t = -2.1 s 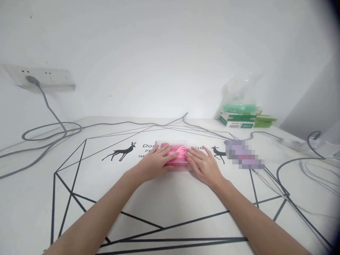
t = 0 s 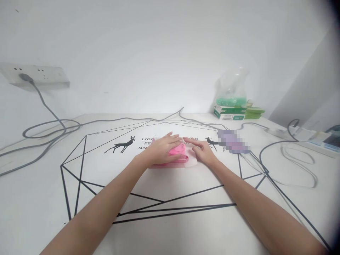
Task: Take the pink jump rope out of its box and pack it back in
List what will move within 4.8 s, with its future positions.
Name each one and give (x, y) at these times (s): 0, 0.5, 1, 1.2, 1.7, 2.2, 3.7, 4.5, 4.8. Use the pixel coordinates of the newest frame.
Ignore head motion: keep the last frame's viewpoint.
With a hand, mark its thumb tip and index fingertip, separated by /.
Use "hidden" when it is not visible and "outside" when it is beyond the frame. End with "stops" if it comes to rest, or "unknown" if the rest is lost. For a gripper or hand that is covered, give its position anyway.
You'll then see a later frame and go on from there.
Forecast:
left hand: (182, 157)/(183, 143) (187, 160)/(186, 150) (187, 161)/(186, 147) (187, 161)/(186, 147) (196, 162)/(187, 146) (200, 162)/(187, 143) (184, 169)/(186, 150) stops
right hand: (194, 150)/(182, 141) (188, 152)/(184, 139) (190, 155)/(187, 139) (190, 153)/(185, 142) (187, 165)/(183, 144) (186, 165)/(182, 144) (187, 152)/(183, 139) (187, 148)/(179, 136) (187, 151)/(180, 143)

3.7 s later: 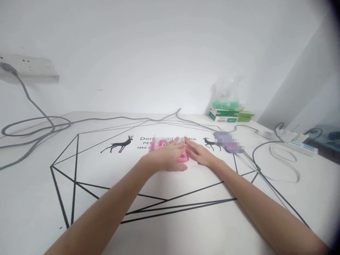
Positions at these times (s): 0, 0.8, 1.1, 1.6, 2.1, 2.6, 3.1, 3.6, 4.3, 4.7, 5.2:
pink jump rope: (170, 150) (170, 150) (170, 150) (170, 150) (170, 150) (170, 150) (170, 150) (170, 152) (172, 151) (180, 152) (180, 151)
left hand: (187, 167)/(187, 149) (185, 167)/(185, 150) (186, 167)/(187, 149) (186, 167)/(186, 166) (194, 181)/(197, 175) (204, 181)/(201, 168) (206, 183)/(202, 168) (206, 183)/(202, 169) (206, 183)/(202, 168) (210, 186)/(202, 169) (209, 185)/(202, 169)
right hand: (187, 151)/(183, 139) (187, 147)/(179, 136) (188, 150)/(180, 142) (189, 157)/(181, 147) (189, 154)/(182, 144) (190, 152)/(183, 151) (185, 160)/(179, 145) (182, 160)/(176, 147) (179, 164)/(173, 150) (187, 163)/(182, 154) (183, 161)/(178, 150)

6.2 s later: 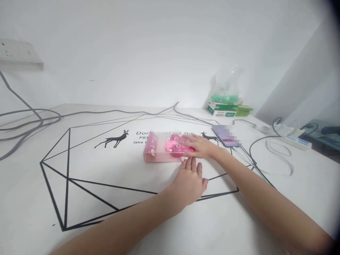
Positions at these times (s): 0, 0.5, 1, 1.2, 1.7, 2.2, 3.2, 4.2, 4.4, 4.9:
pink jump rope: (183, 147) (189, 147) (194, 148) (200, 148) (195, 138) (189, 124) (177, 128) stops
left hand: (206, 179)/(199, 163) (206, 180)/(200, 163) (206, 179)/(200, 163) (205, 179)/(200, 163) (218, 172)/(218, 160) (195, 124)/(176, 107) (172, 123)/(166, 106) (168, 115)/(162, 107) (168, 117)/(162, 107) (168, 120)/(162, 106)
right hand: (184, 156)/(177, 141) (188, 156)/(181, 137) (193, 156)/(185, 138) (198, 154)/(190, 138) unknown

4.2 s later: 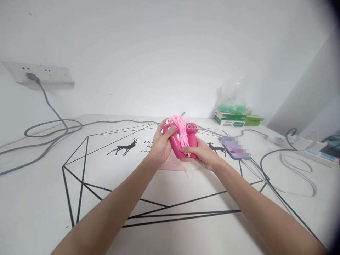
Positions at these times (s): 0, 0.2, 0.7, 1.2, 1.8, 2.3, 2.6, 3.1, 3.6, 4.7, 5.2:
pink jump rope: (182, 138) (182, 138) (182, 140) (183, 141) (184, 141) (186, 139) (186, 140) (182, 141) (184, 140) (184, 143) (186, 144)
left hand: (174, 127)/(169, 119) (174, 129)/(169, 119) (174, 131)/(169, 119) (176, 132)/(170, 119) (177, 129)/(174, 122) (163, 121)/(172, 118) (176, 125)/(180, 121) (182, 132)/(176, 125) (180, 133)/(175, 122) (182, 136)/(177, 121) (185, 137)/(178, 124)
right hand: (181, 150)/(182, 140) (182, 148)/(182, 139) (185, 149)/(180, 146) (185, 149)/(180, 145) (181, 152)/(178, 144) (184, 151)/(182, 143) (183, 150)/(182, 143) (183, 148)/(177, 144) (188, 152)/(180, 149) (189, 157)/(180, 151) (181, 156)/(177, 149)

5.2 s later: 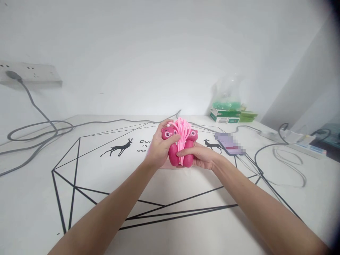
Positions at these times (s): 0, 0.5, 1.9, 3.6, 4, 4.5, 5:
pink jump rope: (181, 142) (180, 142) (181, 146) (180, 138) (184, 142) (196, 139) (203, 147)
clear and pink plastic box: (166, 161) (166, 161) (166, 161) (166, 161) (166, 161) (166, 161) (169, 154)
left hand: (180, 135)/(173, 122) (170, 126)/(166, 118) (176, 131)/(174, 117) (177, 129)/(168, 123) (183, 134)/(171, 129) (186, 141)/(180, 128) (189, 158)/(186, 147)
right hand: (176, 155)/(172, 147) (179, 151)/(174, 146) (179, 162)/(176, 155) (193, 127)/(187, 127) (197, 130)/(195, 131) (209, 132)/(207, 132) (213, 139)/(213, 139)

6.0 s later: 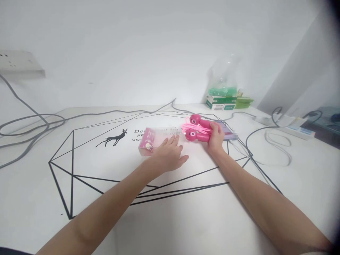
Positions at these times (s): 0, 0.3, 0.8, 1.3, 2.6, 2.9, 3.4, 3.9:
pink jump rope: (200, 130) (203, 128) (193, 135) (187, 138) (180, 141) (177, 142) stops
left hand: (188, 157)/(181, 150) (187, 155)/(182, 134) (181, 151)/(180, 130) (182, 152)/(182, 129) unknown
right hand: (212, 124)/(210, 124) (216, 123)/(214, 122) (203, 126)/(201, 126) (196, 129)/(194, 129) (179, 148)/(180, 132) (180, 148)/(178, 134) (180, 145)/(179, 130) (179, 145)/(178, 131)

